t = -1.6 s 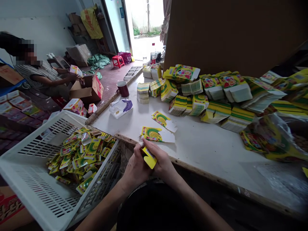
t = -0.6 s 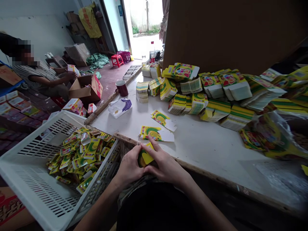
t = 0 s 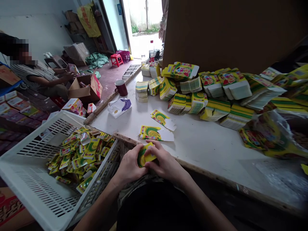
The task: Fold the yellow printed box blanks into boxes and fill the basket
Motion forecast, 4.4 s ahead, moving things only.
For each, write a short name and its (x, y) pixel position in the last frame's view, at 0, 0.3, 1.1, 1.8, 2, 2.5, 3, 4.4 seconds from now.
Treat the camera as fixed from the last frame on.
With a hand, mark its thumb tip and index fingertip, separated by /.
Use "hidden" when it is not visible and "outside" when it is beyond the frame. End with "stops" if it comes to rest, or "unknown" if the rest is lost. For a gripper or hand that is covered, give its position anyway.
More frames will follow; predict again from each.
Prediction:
yellow printed box: (156, 133) (156, 133) (156, 133) (156, 133) (156, 133) (156, 133) (156, 133) (123, 135)
left hand: (148, 165)/(146, 147) (148, 164)/(147, 146) (149, 164)/(149, 147) (151, 163)/(149, 146) (151, 162)/(148, 146) (152, 160)/(147, 145) (142, 156)/(136, 142) (116, 132)/(131, 133)
right hand: (147, 164)/(146, 157) (148, 160)/(144, 150) (146, 162)/(145, 146) (147, 162)/(148, 139) (152, 155)/(148, 139) (154, 153)/(151, 138) (152, 144)/(149, 136) (136, 153)/(140, 149)

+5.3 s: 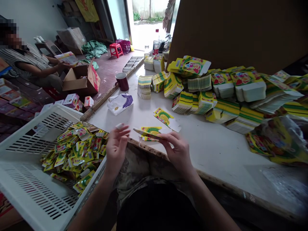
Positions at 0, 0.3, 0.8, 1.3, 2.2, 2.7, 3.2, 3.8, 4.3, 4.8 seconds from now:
yellow printed box: (149, 135) (149, 143) (149, 143) (151, 144) (155, 148) (149, 148) (147, 149) (131, 148) (83, 151) (83, 151)
left hand: (127, 137)/(126, 128) (152, 162)/(147, 139) (155, 154)/(144, 137) (153, 155)/(146, 136) (154, 160)/(152, 142) (148, 155)/(147, 141) (147, 157)/(145, 142) (131, 156)/(127, 141) (113, 151)/(105, 141) (128, 152)/(126, 142)
right hand: (159, 140)/(155, 139) (149, 154)/(143, 152) (155, 147)/(147, 142) (156, 145)/(149, 146) (155, 150)/(149, 134) (154, 151)/(152, 133) (154, 152)/(148, 149) (156, 143)/(157, 132) (165, 127)/(167, 125) (164, 126)/(166, 122)

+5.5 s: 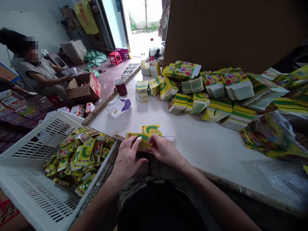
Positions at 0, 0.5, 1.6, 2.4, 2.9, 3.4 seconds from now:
yellow printed box: (141, 141) (136, 159) (148, 165) (148, 171) (151, 172) (150, 177)
left hand: (145, 157)/(141, 139) (142, 163)/(146, 151) (150, 169)/(150, 160) (145, 171)/(146, 170) (153, 176)/(148, 178) (154, 175)/(151, 175)
right hand: (152, 149)/(149, 145) (150, 161)/(147, 161) (148, 168)/(144, 164) (148, 168)/(143, 165) (147, 170)/(144, 168) (149, 170)/(146, 171)

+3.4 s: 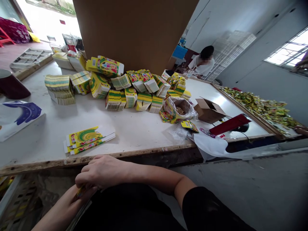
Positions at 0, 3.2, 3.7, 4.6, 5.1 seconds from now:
yellow printed box: (82, 191) (93, 188) (89, 190) (88, 177) (67, 182)
right hand: (85, 184)/(82, 187) (99, 194)/(93, 181) (98, 197)/(94, 187) (88, 181)/(95, 151) (86, 169)/(84, 154)

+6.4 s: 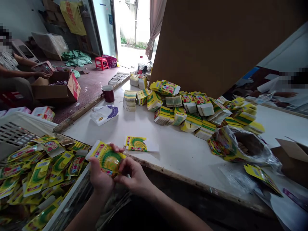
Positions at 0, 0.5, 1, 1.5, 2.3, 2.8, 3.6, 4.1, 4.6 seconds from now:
yellow printed box: (107, 158) (123, 156) (127, 164) (134, 165) (130, 164) (130, 162) (65, 168) stops
yellow printed box: (141, 144) (141, 144) (141, 144) (141, 144) (141, 144) (141, 144) (137, 140) (117, 160) (133, 167)
left hand: (95, 156)/(113, 147) (119, 153)/(119, 149) (133, 172)/(127, 153) (135, 175)/(133, 161) (132, 172)/(127, 156) (128, 165)/(125, 155) (120, 157)/(118, 147) (108, 157)/(116, 152) (113, 163)/(119, 147)
right hand: (113, 178)/(123, 169) (132, 156)/(133, 157) (131, 169)/(130, 154) (131, 168)/(127, 151) (137, 168)/(133, 165) (134, 166)/(137, 145) (140, 152)/(144, 140) (118, 175)/(122, 162) (141, 163)/(134, 164)

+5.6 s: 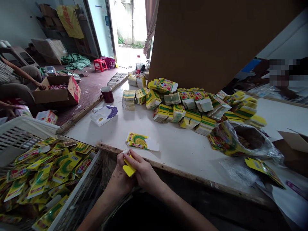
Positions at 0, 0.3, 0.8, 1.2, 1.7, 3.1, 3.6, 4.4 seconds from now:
yellow printed box: (129, 167) (130, 165) (125, 158) (70, 170) stops
yellow printed box: (142, 141) (142, 141) (142, 141) (140, 139) (134, 140) (136, 162) (132, 166) (131, 163)
left hand: (135, 170)/(133, 154) (133, 171)/(129, 157) (125, 163)/(119, 153) (95, 151)/(102, 149) (123, 156)/(125, 148) (139, 174)/(129, 153) (137, 172)/(130, 154) (134, 172)/(130, 157)
right hand: (133, 168)/(125, 152) (135, 171)/(129, 158) (131, 164)/(134, 145) (143, 148)/(145, 143) (138, 155)/(141, 149) (135, 160)/(136, 144) (134, 167)/(128, 149) (133, 168)/(132, 154)

